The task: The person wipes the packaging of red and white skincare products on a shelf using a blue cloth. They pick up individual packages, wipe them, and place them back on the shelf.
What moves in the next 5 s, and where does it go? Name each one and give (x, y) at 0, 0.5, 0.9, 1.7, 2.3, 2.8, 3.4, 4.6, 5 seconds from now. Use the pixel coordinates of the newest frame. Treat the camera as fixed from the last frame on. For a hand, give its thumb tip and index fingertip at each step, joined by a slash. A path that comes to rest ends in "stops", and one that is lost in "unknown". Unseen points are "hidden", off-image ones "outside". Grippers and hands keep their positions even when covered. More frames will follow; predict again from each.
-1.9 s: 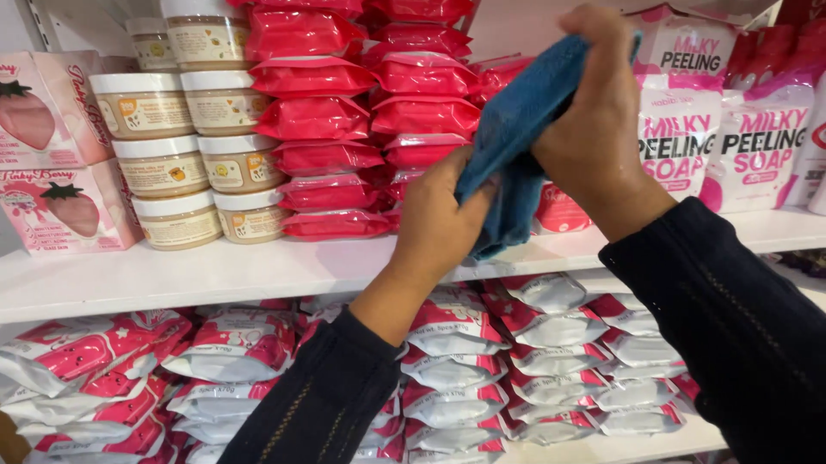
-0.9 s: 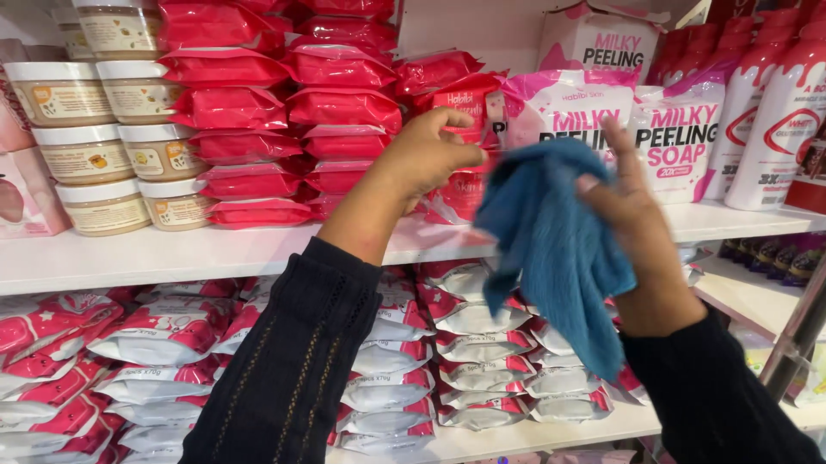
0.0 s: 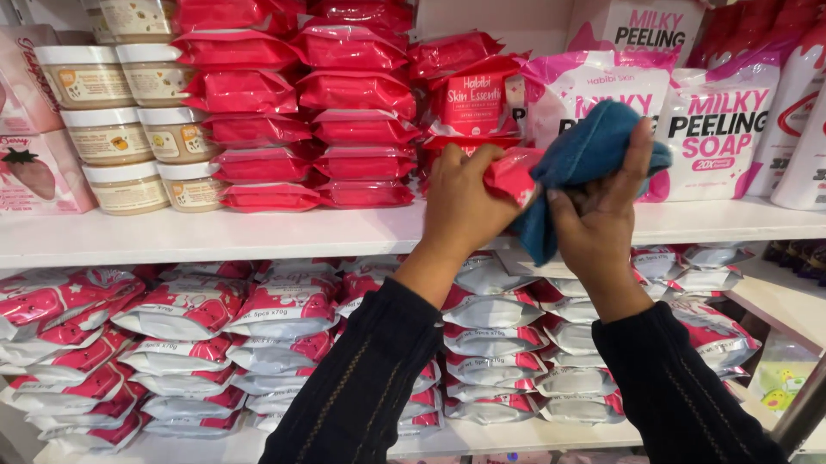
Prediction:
blue cloth: (587, 157) (569, 194) (466, 311) (460, 311) (449, 329) (456, 338) (516, 339) (483, 346) (452, 357)
red Habibi Skin Essentials soap packet: (511, 178) (480, 203) (431, 277) (414, 317) (447, 295) (438, 299) (426, 317) (411, 340) (400, 315)
left hand: (533, 189)/(496, 147) (450, 172)/(470, 173) (398, 297)/(443, 285) (362, 317)/(429, 289) (370, 323)/(438, 301) (372, 329)/(441, 308) (352, 324)/(399, 289) (384, 326)/(421, 299) (382, 332)/(432, 316)
right hand: (556, 198)/(648, 136) (540, 218)/(617, 156) (442, 352)/(471, 296) (458, 338)/(479, 281) (442, 355)/(454, 310) (459, 368)/(471, 324) (492, 354)/(550, 277) (466, 362)/(498, 289) (428, 402)/(453, 323)

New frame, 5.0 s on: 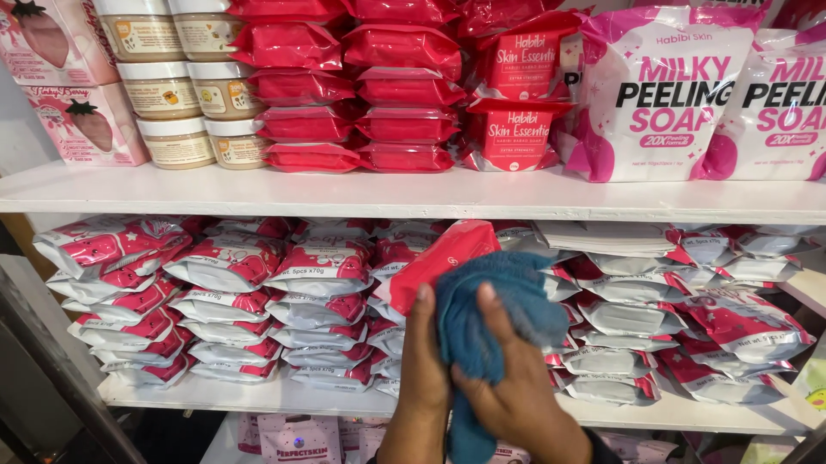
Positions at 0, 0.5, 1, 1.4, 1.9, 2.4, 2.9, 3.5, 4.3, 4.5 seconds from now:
blue cloth: (493, 316) (511, 305) (517, 304) (504, 317) (533, 319) (574, 321) (608, 340) (538, 332) (522, 330) (524, 328)
red Habibi Skin Essentials soap packet: (441, 273) (463, 273) (474, 275) (475, 267) (468, 284) (491, 284) (520, 268) (463, 297) (458, 295) (449, 290)
left hand: (424, 288)/(473, 276) (427, 294)/(486, 278) (429, 292)/(486, 274) (418, 290)/(481, 275) (400, 288)/(451, 264) (511, 345)/(476, 254) (506, 306)/(469, 256) (436, 287)/(458, 256) (392, 296)/(449, 269) (367, 290)/(421, 257)
right hand: (465, 357)/(497, 282) (482, 342)/(505, 271) (489, 329)/(521, 256) (475, 361)/(503, 292) (527, 313)/(553, 262) (545, 320)/(619, 264) (537, 346)/(651, 322) (506, 351)/(528, 289) (503, 311)/(545, 251) (515, 310)/(557, 250)

